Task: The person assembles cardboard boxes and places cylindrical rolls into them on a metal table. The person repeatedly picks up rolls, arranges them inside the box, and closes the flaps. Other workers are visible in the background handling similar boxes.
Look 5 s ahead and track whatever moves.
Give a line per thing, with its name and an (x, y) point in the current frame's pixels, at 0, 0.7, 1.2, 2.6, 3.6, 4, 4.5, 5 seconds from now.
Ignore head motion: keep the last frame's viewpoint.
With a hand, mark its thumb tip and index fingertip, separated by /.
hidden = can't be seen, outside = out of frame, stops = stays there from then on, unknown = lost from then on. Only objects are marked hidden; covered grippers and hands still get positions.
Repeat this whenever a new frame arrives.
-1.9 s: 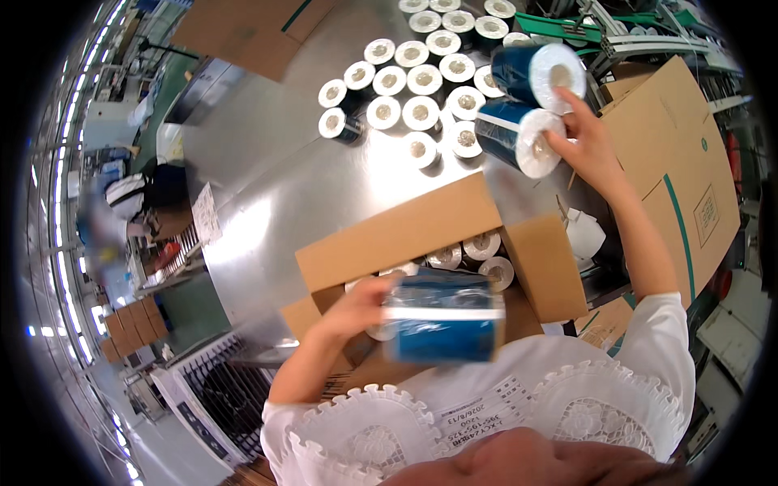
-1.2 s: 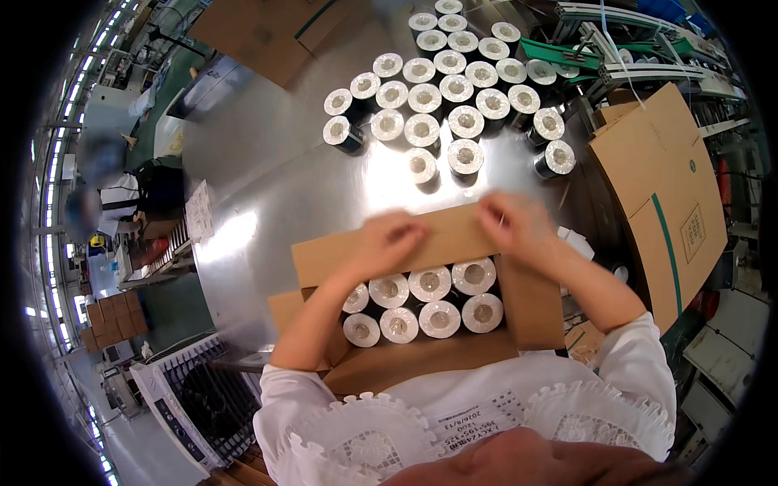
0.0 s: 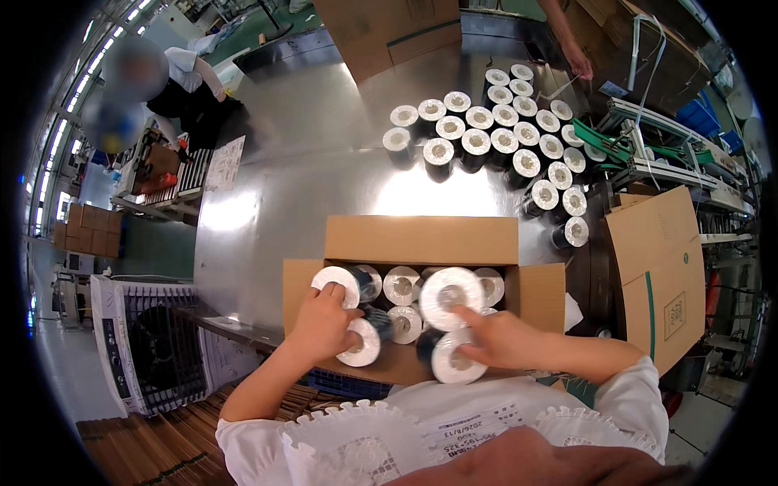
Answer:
cardboard box: (422, 298) (422, 298) (422, 298) (422, 298) (416, 278) (364, 292) (253, 217) (202, 187)
pair of blue rolls: (451, 327) (390, 299) (390, 299) (390, 299) (390, 299) hidden hidden hidden
pair of blue rolls: hidden (438, 142) (424, 169) (436, 296) (432, 275) hidden hidden hidden
pair of blue rolls: hidden (527, 210) (519, 228) (479, 307) hidden hidden hidden hidden
left hand: (353, 333)/(356, 317) (419, 156)/(436, 148) (433, 171)/(435, 160) (415, 313)/(425, 282) (422, 218)/(412, 202) (449, 324)/(430, 293) (271, 223)/(244, 200) (422, 310)/(414, 282)
right hand: (468, 351)/(462, 308) (532, 234)/(549, 210) (518, 238)/(526, 217) (483, 341)/(489, 303) (480, 308)/(498, 279) (436, 295)/(437, 281) (590, 223)/(594, 209) (591, 250)/(594, 237)

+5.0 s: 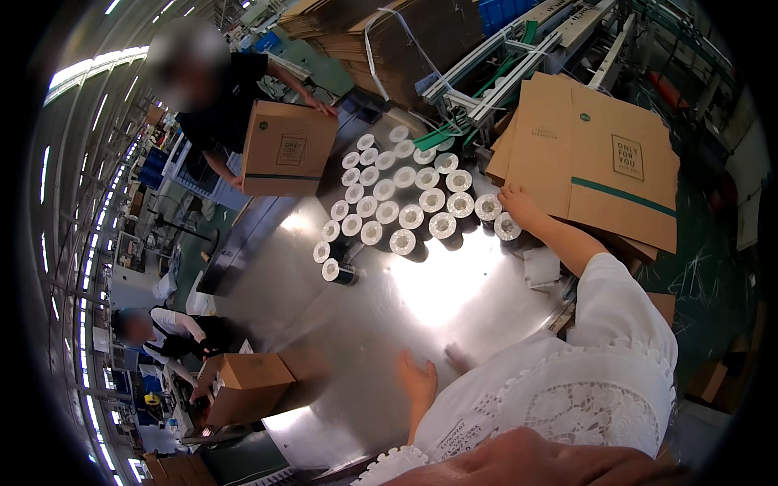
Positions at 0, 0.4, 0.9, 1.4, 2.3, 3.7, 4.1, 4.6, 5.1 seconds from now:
cardboard box: (592, 158) (605, 160) (535, 244) (401, 348) (416, 376) (421, 346) (394, 363) (404, 344) (445, 328)
left hand: (430, 362)/(407, 349) (456, 354)/(442, 339) (433, 323)/(442, 315) (303, 454)/(292, 453) (329, 402)/(318, 392) (331, 351)/(317, 339) (350, 398)/(331, 384) (364, 401)/(377, 394) (389, 372)/(374, 368)
right hand: (510, 207)/(502, 198) (570, 224)/(564, 204) (546, 328)/(530, 310) (462, 333)/(455, 333) (493, 342)/(484, 355) (464, 300)/(458, 268) (451, 302)/(444, 295) (398, 345)/(395, 341) (433, 423)/(416, 402)

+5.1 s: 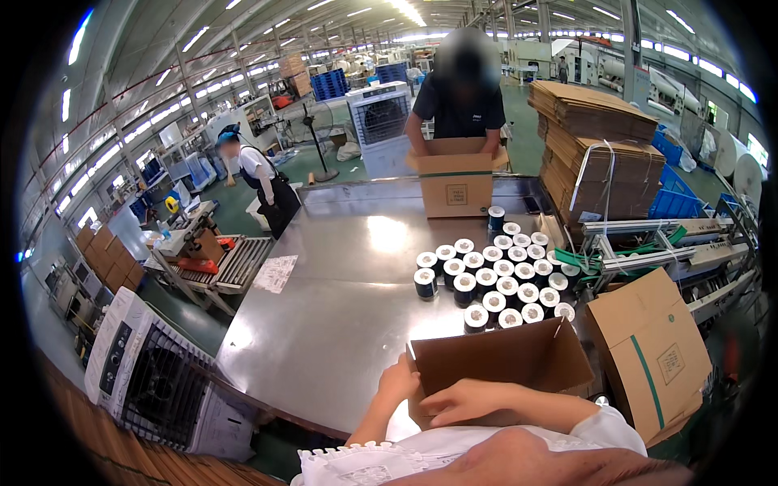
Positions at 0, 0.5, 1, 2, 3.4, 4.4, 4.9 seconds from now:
cardboard box: (498, 371) (489, 381) (464, 394) (477, 413) (457, 397) stops
pair of blue rolls: hidden hidden hidden (478, 312) (404, 407) (423, 383) (423, 383)
pair of blue rolls: hidden hidden hidden (510, 339) (441, 412) (427, 416) (427, 416)
pair of blue rolls: hidden hidden hidden hidden (473, 315) (459, 306) (464, 351)
pair of blue rolls: hidden hidden hidden hidden (540, 328) (544, 336) (494, 376)
left hand: (419, 371)/(406, 360) (398, 377)/(394, 378) (400, 391)/(387, 377) (484, 370)/(480, 363) (403, 415)/(404, 406) (457, 304)/(464, 295) (481, 408)/(486, 399)
right hand: (438, 425)/(430, 403) (585, 382)/(587, 373) (537, 397)/(541, 388) (556, 379)/(557, 381) (447, 414)/(448, 400) (549, 341)/(547, 321) (529, 391)/(511, 365)

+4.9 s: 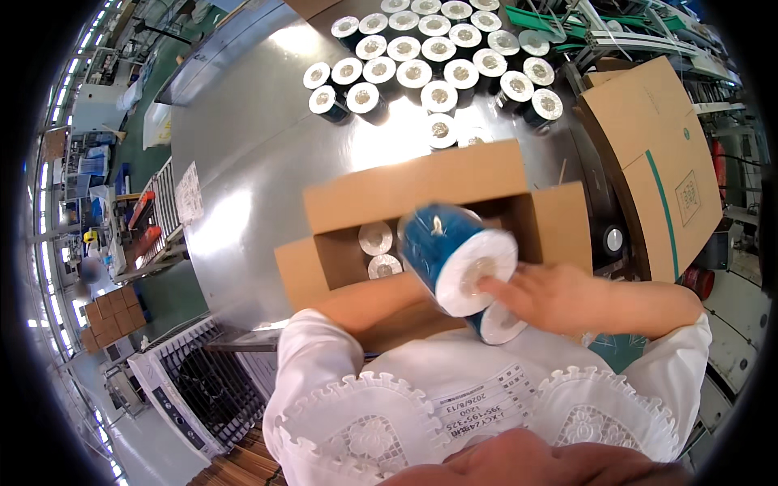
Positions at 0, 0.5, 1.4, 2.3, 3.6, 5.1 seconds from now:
pair of blue rolls: (418, 187) (447, 252) (437, 254) (437, 254) hidden hidden
pair of blue rolls: (468, 270) (478, 240) (478, 240) (478, 240) (478, 240) hidden
pair of blue rolls: hidden (454, 141) (432, 143) (344, 282) (346, 264) (346, 264)
pair of blue rolls: (530, 97) (530, 97) (539, 125) (383, 274) (385, 230) (385, 230)
pair of blue rolls: hidden hidden hidden hidden (435, 259) (419, 258)
pair of blue rolls: hidden hidden hidden hidden (531, 94) (464, 248)
left hand: (466, 261)/(469, 245) (454, 273)/(461, 264) (436, 142)/(426, 131) (359, 286)/(356, 281) (423, 278)/(423, 260) (316, 145)/(320, 133)
right hand: (526, 304)/(490, 277) (506, 163)/(506, 157) (527, 143)/(541, 127) (388, 298)/(384, 265) (548, 129)/(559, 82) (522, 109)/(521, 68)

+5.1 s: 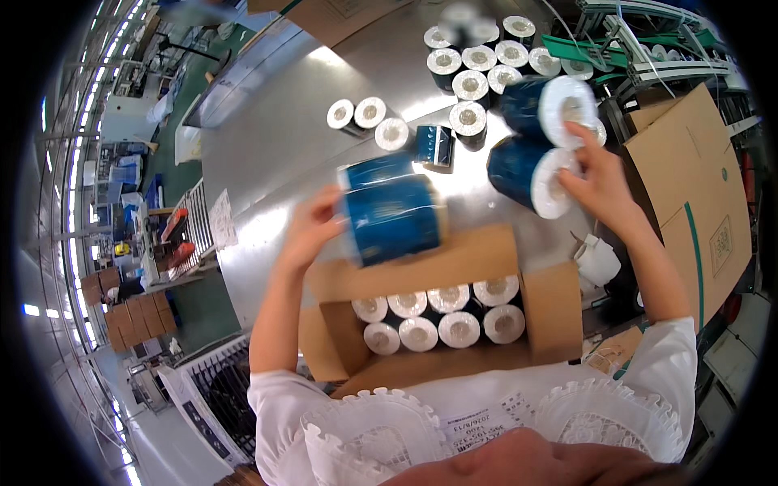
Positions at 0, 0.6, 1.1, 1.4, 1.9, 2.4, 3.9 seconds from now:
cardboard box: (438, 316) (438, 316) (438, 316) (438, 316) (438, 316) (438, 316) (418, 272)
pair of blue rolls: (389, 209) (351, 343) (349, 344) (349, 344) (349, 344) (349, 344) hidden
pair of blue rolls: (543, 143) (393, 340) (389, 337) stops
pair of blue rolls: (413, 141) (413, 141) (418, 143) (410, 154) (404, 173) (436, 315) (432, 287)
pair of blue rolls: hidden (530, 186) (523, 186) (518, 186) (528, 194) (496, 354) hidden
left hand: (344, 219)/(349, 200) (356, 360)/(360, 346) (436, 176)/(456, 157) (421, 169)/(413, 156) (382, 181)/(378, 163) (441, 337)/(439, 327) (400, 236)/(387, 235)
right hand: (563, 177)/(564, 127) (401, 355)/(393, 327) (545, 203)/(532, 170) (527, 206)/(518, 170) (542, 216)/(543, 179) (519, 362)/(506, 321) (492, 313)/(505, 278)

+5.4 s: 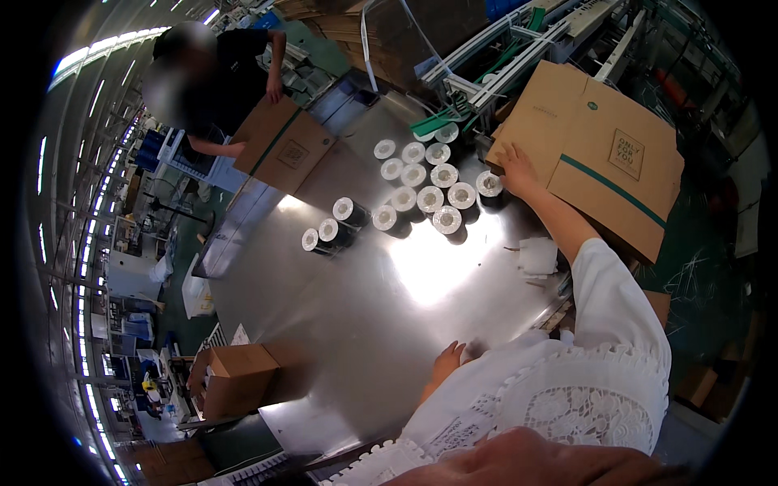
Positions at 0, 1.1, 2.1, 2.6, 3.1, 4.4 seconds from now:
cardboard box: (592, 152) (557, 220) (385, 379) (404, 372) (388, 358) (371, 369)
left hand: (467, 362)/(464, 345) (473, 273)/(486, 271) (321, 402)/(307, 393) (320, 373)/(311, 375) (398, 408)/(380, 414) (332, 388)/(316, 374)
right hand: (505, 175)/(499, 156) (511, 318)/(492, 308) (432, 322)/(414, 304) (496, 337)/(476, 347) (452, 343)/(453, 346) (437, 309)/(433, 288)

